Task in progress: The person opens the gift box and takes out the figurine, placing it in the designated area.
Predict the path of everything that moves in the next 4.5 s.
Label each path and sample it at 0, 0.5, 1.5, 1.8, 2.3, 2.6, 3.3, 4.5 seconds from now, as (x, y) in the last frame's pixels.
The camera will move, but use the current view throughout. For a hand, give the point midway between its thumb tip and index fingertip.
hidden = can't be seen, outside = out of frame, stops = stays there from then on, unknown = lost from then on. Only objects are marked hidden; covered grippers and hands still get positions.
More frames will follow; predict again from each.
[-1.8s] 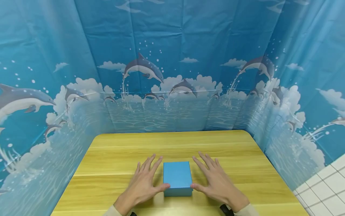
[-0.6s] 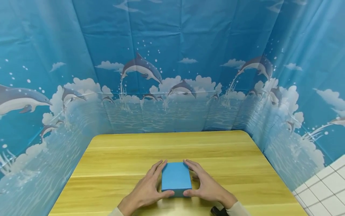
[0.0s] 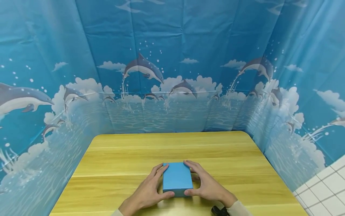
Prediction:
blue square box lid: (177, 176) (177, 176) (177, 176) (177, 175) (177, 171) (178, 167) (184, 161) (198, 152)
left hand: (177, 176) (177, 176) (177, 176) (177, 175) (177, 171) (178, 168) (184, 162) (193, 147)
right hand: (190, 174) (190, 175) (189, 174) (189, 174) (189, 170) (190, 166) (197, 158) (212, 149)

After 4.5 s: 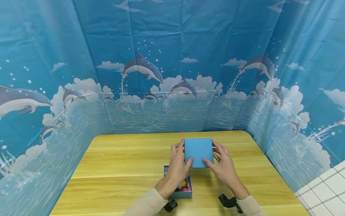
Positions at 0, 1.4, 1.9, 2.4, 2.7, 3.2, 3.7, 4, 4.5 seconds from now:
blue square box lid: (198, 153) (210, 155) (211, 159) stops
left hand: (193, 147) (211, 159) (214, 166) (213, 164) (211, 164) (198, 161) (188, 163) (185, 167) (183, 177)
right hand: (213, 149) (226, 156) (228, 162) (222, 162) (215, 161) (203, 161) (192, 171) (188, 175) (186, 177)

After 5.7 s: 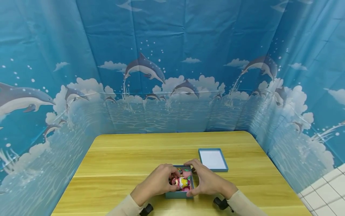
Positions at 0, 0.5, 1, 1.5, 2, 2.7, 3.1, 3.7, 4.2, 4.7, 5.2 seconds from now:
pink bear figurine in white and yellow: (181, 182) (181, 181) (177, 177) (172, 170) (166, 165) (152, 161) (147, 163) stops
left hand: (185, 183) (185, 182) (182, 178) (178, 171) (173, 165) (159, 162) (154, 162) (154, 161) (155, 162) stops

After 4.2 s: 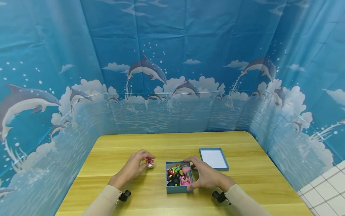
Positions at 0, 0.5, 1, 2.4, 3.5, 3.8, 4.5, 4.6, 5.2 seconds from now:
left hand: (157, 161) (158, 160) (159, 160) (178, 165) (180, 173) (180, 173) (180, 170) stops

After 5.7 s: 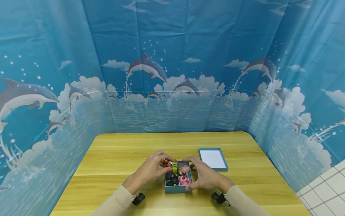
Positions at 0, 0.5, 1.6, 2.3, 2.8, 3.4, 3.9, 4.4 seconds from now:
brown and green figurine: (171, 164) (169, 163) (163, 162) (158, 162) (155, 163) (149, 163) (143, 161) (139, 161)
left hand: (178, 165) (177, 164) (171, 163) (166, 163) (163, 162) (157, 161) (152, 158) (148, 158)

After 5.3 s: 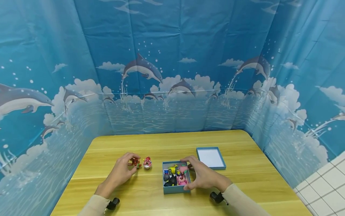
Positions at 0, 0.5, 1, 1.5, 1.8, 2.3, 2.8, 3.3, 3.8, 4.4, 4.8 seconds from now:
left hand: (144, 162) (143, 164) (143, 163) (145, 161) (148, 159) (159, 157) (174, 162) (184, 167) (190, 171) stops

